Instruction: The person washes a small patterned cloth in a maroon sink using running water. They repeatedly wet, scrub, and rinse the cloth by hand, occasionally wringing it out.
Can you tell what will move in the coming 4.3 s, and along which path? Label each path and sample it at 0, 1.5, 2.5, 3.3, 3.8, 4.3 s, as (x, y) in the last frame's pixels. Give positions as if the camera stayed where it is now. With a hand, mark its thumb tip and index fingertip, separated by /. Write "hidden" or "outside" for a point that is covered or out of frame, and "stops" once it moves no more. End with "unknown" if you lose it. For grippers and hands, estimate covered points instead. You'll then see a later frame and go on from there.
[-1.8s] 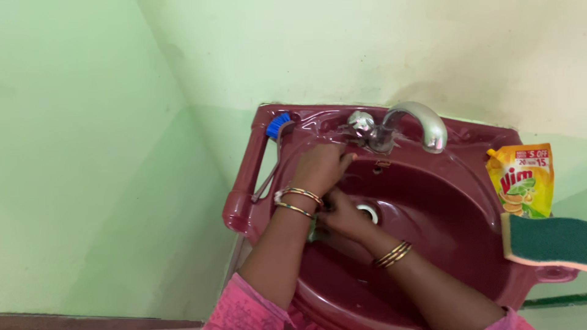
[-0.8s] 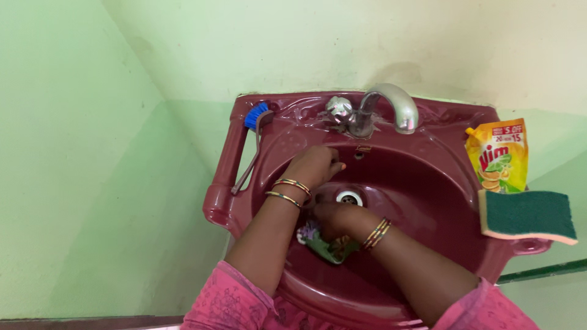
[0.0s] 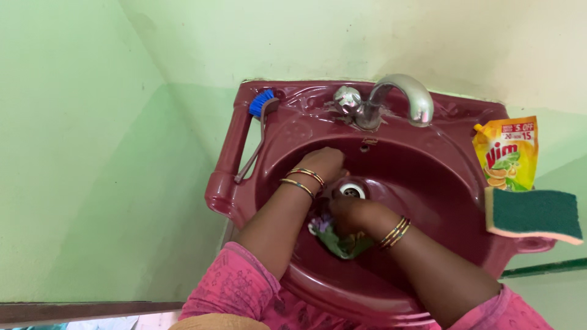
green floral patterned cloth: (336, 238) (372, 240) (370, 208) (346, 194) (342, 186) (338, 198)
left hand: (344, 175)/(336, 169) (344, 186)/(335, 186) (345, 189)/(332, 191) (323, 188)/(323, 177) (326, 165)/(326, 161) (326, 170)/(332, 164)
right hand: (343, 233)/(321, 212) (368, 224)/(351, 221) (382, 200)/(379, 194) (355, 180)/(350, 166) (350, 176)/(337, 170) (345, 189)/(338, 169)

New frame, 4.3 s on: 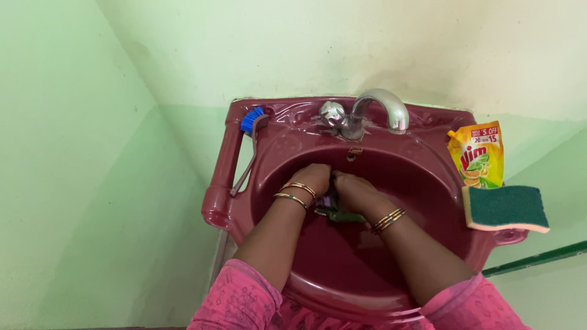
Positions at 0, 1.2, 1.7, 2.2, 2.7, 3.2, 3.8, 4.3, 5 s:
green floral patterned cloth: (334, 207) (338, 231) (330, 225) (333, 224) (344, 247) (346, 237) (345, 224) (344, 226) (348, 212)
left hand: (322, 180)/(327, 175) (321, 223)/(323, 211) (322, 207)/(320, 185) (326, 202)/(326, 192) (333, 231)/(329, 225) (337, 223)/(339, 209) (340, 214)/(338, 193) (339, 205)/(339, 189) (332, 207)/(327, 198)
right hand: (340, 198)/(332, 179) (342, 219)/(340, 206) (330, 205)/(327, 188) (334, 211)/(335, 197) (348, 236)/(345, 227) (351, 223)/(349, 209) (346, 206)/(345, 192) (349, 203)/(347, 196) (359, 192)/(362, 184)

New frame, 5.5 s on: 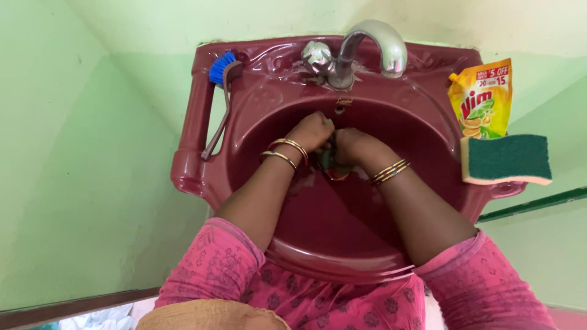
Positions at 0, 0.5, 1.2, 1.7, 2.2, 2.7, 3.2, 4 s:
green floral patterned cloth: (331, 161) (331, 165) (329, 168) (326, 174) (320, 192) (324, 167) (324, 173) (330, 77)
left hand: (335, 127)/(327, 129) (324, 167)/(327, 140) (314, 151)/(314, 145) (311, 162)/(311, 149) (310, 165)/(311, 158) (308, 149)/(307, 146) (307, 157)/(306, 151) (329, 91)/(293, 85)
right hand: (338, 167)/(338, 157) (343, 170)/(339, 156) (333, 162)/(331, 150) (328, 174)/(323, 155) (320, 191)/(316, 179) (324, 167)/(317, 149) (324, 170)/(319, 155) (344, 95)/(356, 72)

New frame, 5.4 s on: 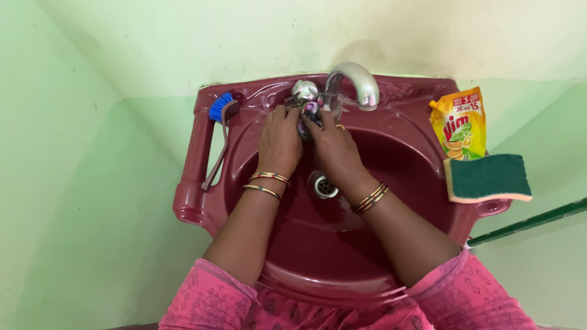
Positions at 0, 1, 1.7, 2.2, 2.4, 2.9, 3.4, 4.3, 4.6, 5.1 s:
green floral patterned cloth: (307, 116) (344, 108) (351, 108) (349, 106) (349, 109) (354, 107) (349, 100) (384, 110) (349, 109) (343, 115)
left hand: (293, 130)/(299, 111) (344, 117)/(347, 110) (349, 131)/(353, 113) (350, 129)/(353, 112) (349, 136)/(353, 116) (353, 128)/(355, 116) (346, 132)/(350, 120) (354, 149)/(352, 114) (337, 140)/(340, 115) (327, 137)/(334, 117)
right hand: (321, 142)/(306, 116) (357, 114)/(359, 109) (363, 118)/(372, 104) (360, 112)/(369, 96) (363, 117)/(372, 100) (364, 117)/(374, 104) (353, 109)/(351, 98) (377, 114)/(385, 109) (357, 121)/(350, 108) (354, 122)/(350, 114)

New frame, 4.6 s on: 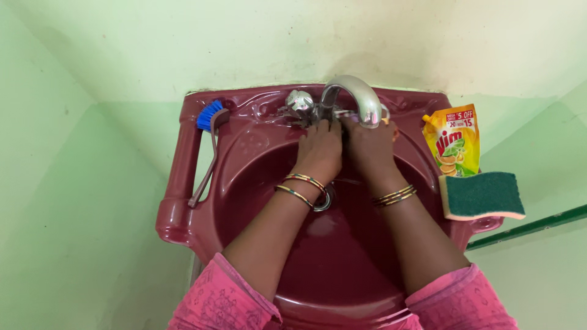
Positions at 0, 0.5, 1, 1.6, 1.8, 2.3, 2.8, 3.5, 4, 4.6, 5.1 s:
green floral patterned cloth: (346, 119) (339, 125) (308, 130) (298, 133) (302, 136) (299, 133) (287, 123) (284, 124) (276, 118) (268, 127) (279, 124)
left hand: (334, 151)/(336, 125) (324, 148)/(330, 127) (286, 137)/(288, 124) (288, 124)/(280, 116) (303, 134)/(284, 123) (301, 127)/(279, 116) (286, 137)/(272, 111) (283, 128)/(273, 109) (281, 129)/(260, 110) (269, 138)/(252, 127) (275, 135)/(265, 120)
right hand: (354, 131)/(346, 118) (351, 132)/(347, 125) (314, 143)/(316, 118) (308, 138)/(306, 120) (314, 131)/(317, 119) (310, 131)/(311, 123) (292, 159)/(290, 122) (290, 157)/(291, 119) (290, 164)/(284, 120) (284, 173)/(277, 126) (289, 155)/(285, 127)

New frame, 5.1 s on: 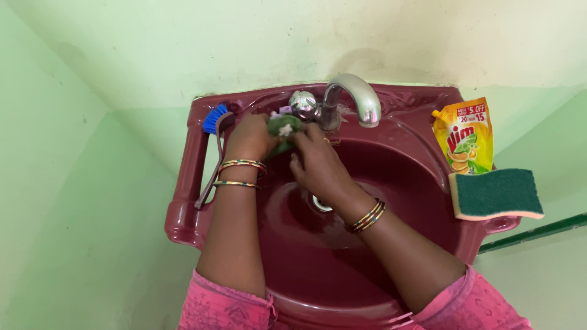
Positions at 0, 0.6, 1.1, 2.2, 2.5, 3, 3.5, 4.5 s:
green floral patterned cloth: (283, 129) (316, 130) (308, 143) (340, 182) (338, 188) (336, 181) (354, 133) (352, 135)
left hand: (280, 140)/(270, 125) (317, 140)/(303, 119) (312, 145)/(301, 123) (331, 181)/(338, 158) (329, 173)/(335, 161) (329, 175)/(339, 159) (348, 131)/(342, 117) (344, 143)/(343, 126)
right hand: (293, 160)/(289, 132) (324, 143)/(321, 113) (316, 141)/(324, 127) (350, 176)/(345, 159) (346, 176)/(345, 170) (339, 189)/(341, 151) (360, 144)/(372, 126) (348, 152)/(344, 124)

